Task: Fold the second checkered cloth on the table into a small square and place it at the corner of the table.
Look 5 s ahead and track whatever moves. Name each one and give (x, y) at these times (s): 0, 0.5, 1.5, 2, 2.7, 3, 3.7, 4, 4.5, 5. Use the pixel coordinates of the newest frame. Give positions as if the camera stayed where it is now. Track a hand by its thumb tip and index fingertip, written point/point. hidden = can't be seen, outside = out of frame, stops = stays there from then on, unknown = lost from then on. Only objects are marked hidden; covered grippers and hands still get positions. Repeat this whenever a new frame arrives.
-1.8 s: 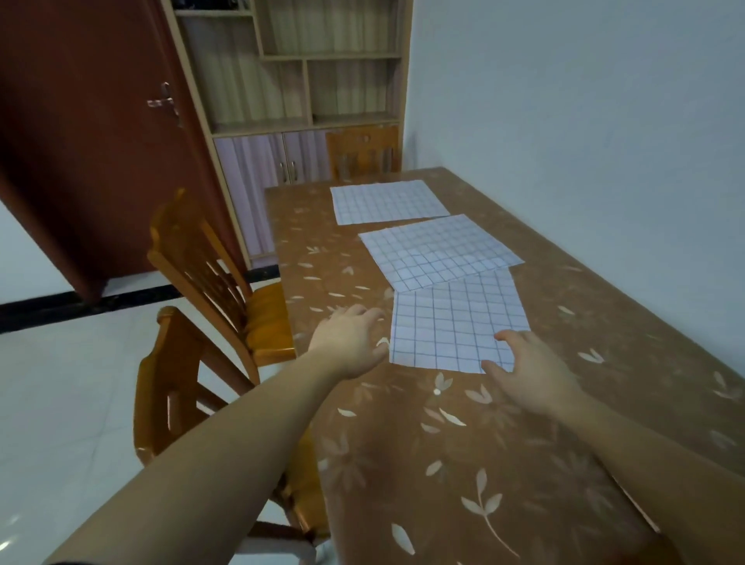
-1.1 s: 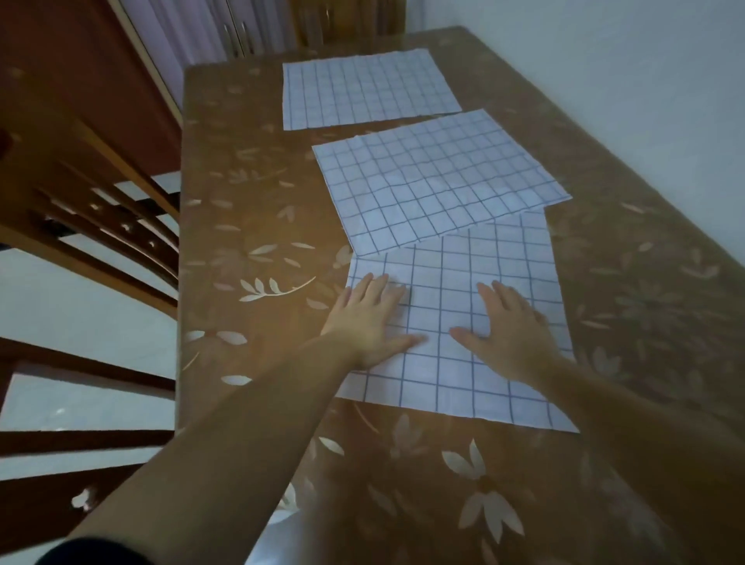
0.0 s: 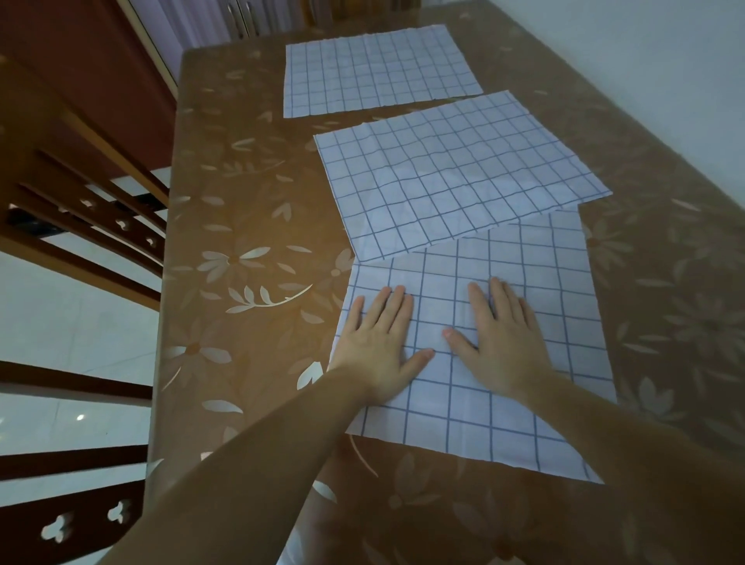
white checkered cloth: (468, 326) (472, 334) (337, 511) hidden hidden hidden hidden hidden hidden hidden
left hand: (429, 342)/(406, 288) (429, 342)/(409, 287) (197, 405)/(185, 396) unknown
right hand: (447, 326)/(475, 281) (452, 277)/(452, 273) (403, 419)/(448, 476) unknown

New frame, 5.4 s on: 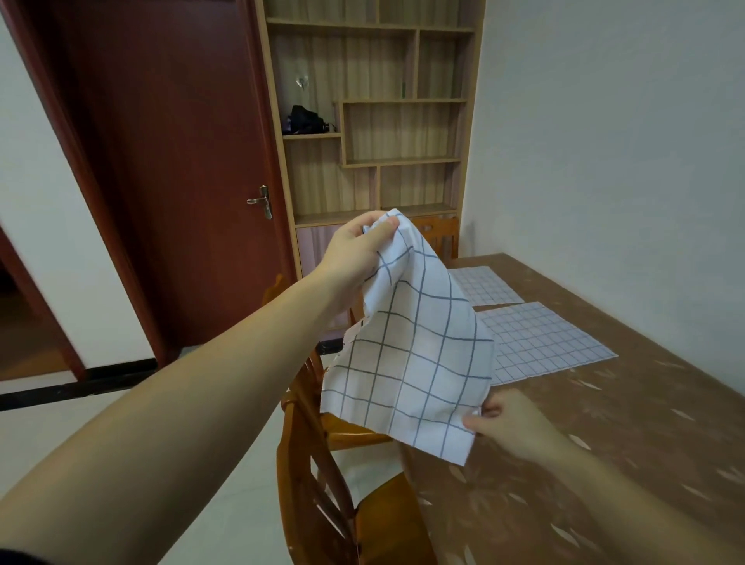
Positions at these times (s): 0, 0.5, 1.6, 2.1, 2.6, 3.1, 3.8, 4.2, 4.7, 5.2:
white checkered cloth: (413, 350) (440, 353) (453, 366) (442, 371) (461, 378) (469, 414) (430, 390) (432, 407) (458, 407) (469, 418)
left hand: (395, 220)/(405, 225) (353, 218)/(392, 234) (392, 331)/(393, 332) (390, 320)/(386, 316) (380, 305)/(383, 314) (460, 322)/(461, 329) (387, 316)/(403, 332) (377, 314)/(389, 305) (392, 330)/(396, 325) (386, 331)/(386, 327)
right hand: (462, 419)/(468, 430) (485, 340)/(468, 339) (527, 331)/(527, 305) (531, 336)/(525, 337) (549, 287)/(538, 294) (463, 302)/(458, 307) (500, 331)/(492, 337) (486, 326)/(477, 347) (488, 335)/(481, 341) (507, 329)/(499, 325)

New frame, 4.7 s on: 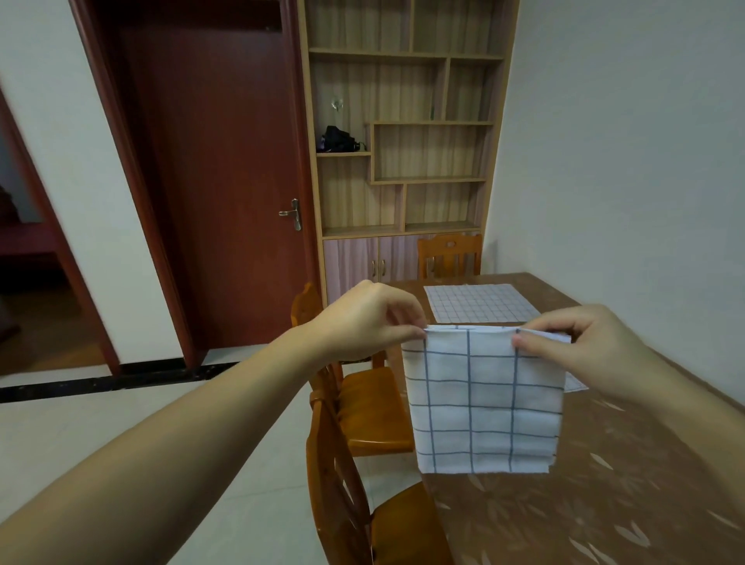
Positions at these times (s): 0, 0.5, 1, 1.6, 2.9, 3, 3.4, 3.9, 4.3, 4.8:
white checkered cloth: (484, 398) (494, 409) (454, 386) (460, 401) (487, 395) (484, 396) (478, 388) (466, 368) (464, 375) (451, 404)
left hand: (426, 328)/(429, 324) (421, 329)/(420, 326) (431, 308)/(423, 308) (424, 333)/(417, 329) (451, 323)/(456, 324) (451, 323)/(454, 326) (443, 314)/(445, 316) (441, 292)/(445, 295) (441, 297)/(443, 300) (439, 308)/(450, 315)
right hand: (513, 335)/(507, 341) (530, 331)/(523, 327) (522, 349)/(517, 349) (490, 371)/(512, 392) (525, 310)/(520, 291) (521, 309)/(517, 294) (534, 300)/(530, 289) (540, 306)/(538, 292) (523, 309)/(514, 310) (459, 305)/(464, 329)

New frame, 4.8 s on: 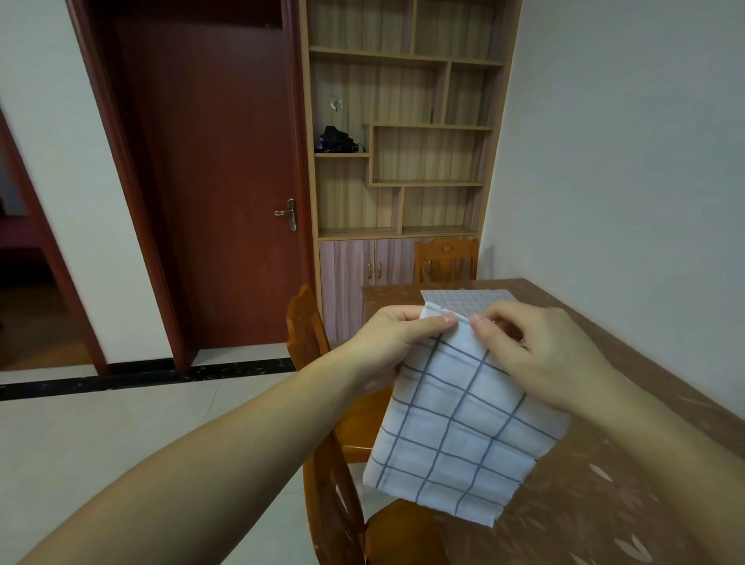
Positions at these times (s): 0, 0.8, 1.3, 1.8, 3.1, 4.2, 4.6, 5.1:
white checkered cloth: (463, 422) (468, 412) (477, 424) (410, 396) (372, 429) (297, 392) (317, 351) (333, 364)
left hand: (451, 319)/(460, 326) (418, 348)/(417, 370) (427, 406)/(437, 410) (374, 377)/(384, 369) (357, 363)/(355, 377) (294, 291)/(295, 317) (239, 286)/(318, 296) (320, 356)/(333, 340)
right hand: (474, 318)/(478, 343) (487, 281)/(502, 320) (488, 291)/(497, 326) (438, 398)/(423, 377) (362, 329)/(372, 362) (323, 350)/(339, 384) (349, 325)/(340, 353) (357, 358)/(342, 339)

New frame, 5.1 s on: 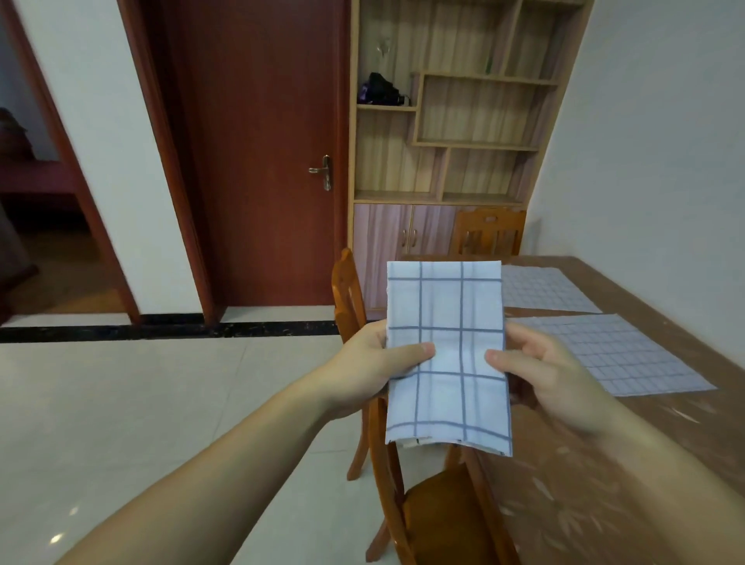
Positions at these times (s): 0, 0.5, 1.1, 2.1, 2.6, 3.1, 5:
white checkered cloth: (447, 355) (459, 357) (491, 408) (460, 376) (495, 425) (546, 426) (585, 535)
left hand: (431, 344)/(444, 325) (407, 299)/(437, 312) (471, 361)/(483, 352) (435, 344)/(437, 339) (480, 423)/(484, 428) (535, 428)/(539, 423) (531, 446)/(530, 422)
right hand: (479, 350)/(460, 326) (509, 332)/(493, 355) (468, 341)/(494, 378) (481, 389)/(472, 385) (493, 356)/(518, 396) (541, 476)/(530, 467) (602, 480)/(599, 458)

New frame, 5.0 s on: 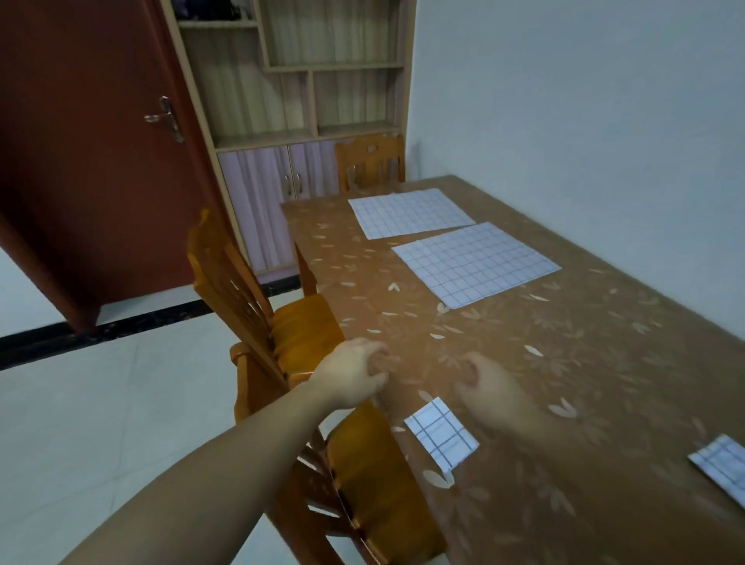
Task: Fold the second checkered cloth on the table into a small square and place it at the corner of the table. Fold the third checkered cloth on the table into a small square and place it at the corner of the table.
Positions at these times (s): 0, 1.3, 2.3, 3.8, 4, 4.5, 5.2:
white checkered cloth: (476, 262) (476, 262) (476, 262) (465, 266) (466, 267) (433, 265) (352, 180)
left hand: (391, 371)/(391, 347) (270, 234)/(281, 224) (352, 221)/(363, 215) (436, 264)/(444, 245) (434, 263)/(444, 244) (428, 238)/(426, 240) (301, 148)/(323, 126)
right hand: (450, 383)/(450, 362) (321, 246)/(330, 247) (380, 238)/(396, 244) (447, 259)/(453, 259) (449, 259)/(455, 257) (428, 242)/(431, 243) (349, 130)/(341, 141)

